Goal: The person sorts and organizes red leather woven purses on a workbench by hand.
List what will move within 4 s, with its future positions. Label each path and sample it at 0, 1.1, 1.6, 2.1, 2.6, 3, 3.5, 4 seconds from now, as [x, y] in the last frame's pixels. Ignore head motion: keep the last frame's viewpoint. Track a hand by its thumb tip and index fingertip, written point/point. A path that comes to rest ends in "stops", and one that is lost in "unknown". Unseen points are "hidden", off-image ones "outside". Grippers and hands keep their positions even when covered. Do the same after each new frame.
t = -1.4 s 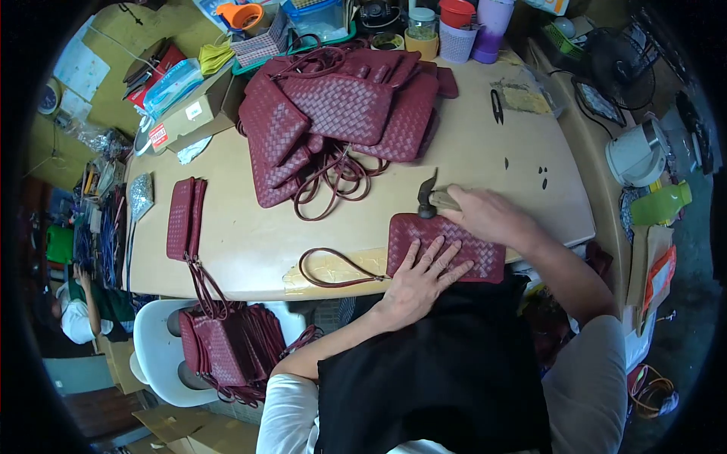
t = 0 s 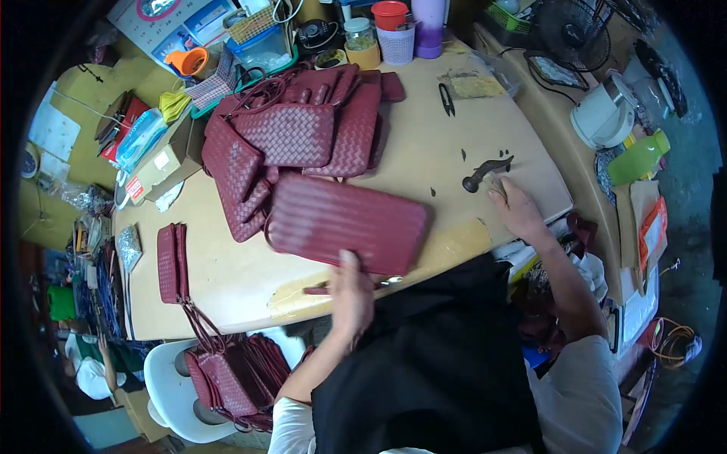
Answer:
red woven leather purse with wrist strap: [348, 224] [381, 266] [383, 242] [384, 236] [385, 235] [382, 237] [387, 254] [264, 169]
hammer with wooden handle: [494, 182] [413, 192] [417, 183] [432, 216] [457, 269] [444, 271] [407, 186] [544, 238]
left hand: [342, 250]/[351, 237] [380, 239]/[370, 210] [357, 191]/[348, 186] [354, 185]/[346, 183] [354, 185]/[345, 184] [356, 187]/[345, 184] [363, 197]/[356, 195] [351, 183]/[342, 182]
right hand: [492, 192]/[498, 180] [417, 203]/[426, 191] [414, 193]/[424, 179] [431, 227]/[441, 213] [456, 281]/[468, 264] [441, 276]/[448, 262] [401, 193]/[416, 183] [433, 233]/[447, 224]

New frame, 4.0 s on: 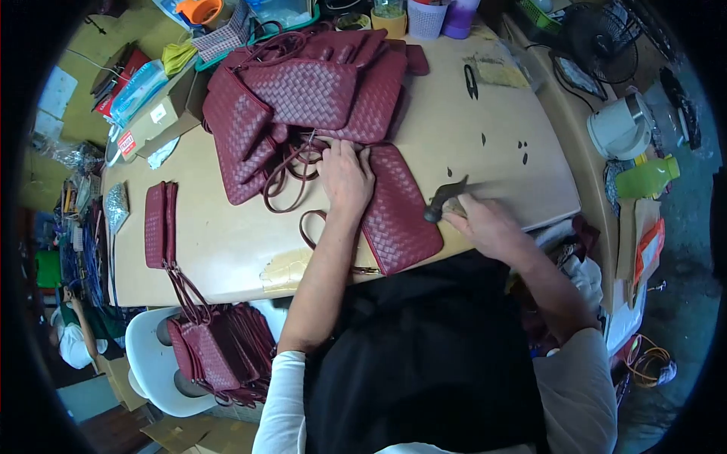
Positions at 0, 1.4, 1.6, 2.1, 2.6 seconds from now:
red woven leather purse with wrist strap: [271, 127] [420, 251] [401, 258] [358, 182] hidden
hammer with wooden handle: [558, 236] [448, 152] [448, 152] [448, 152] hidden
left hand: [365, 152]/[354, 150] [264, 201]/[282, 218] [368, 224]/[368, 237] [393, 266]/[389, 237] [157, 279]/[132, 255]
right hand: [448, 215]/[462, 208] [406, 221]/[414, 219] [395, 235]/[402, 231] [392, 181]/[386, 184] [469, 160]/[470, 146]

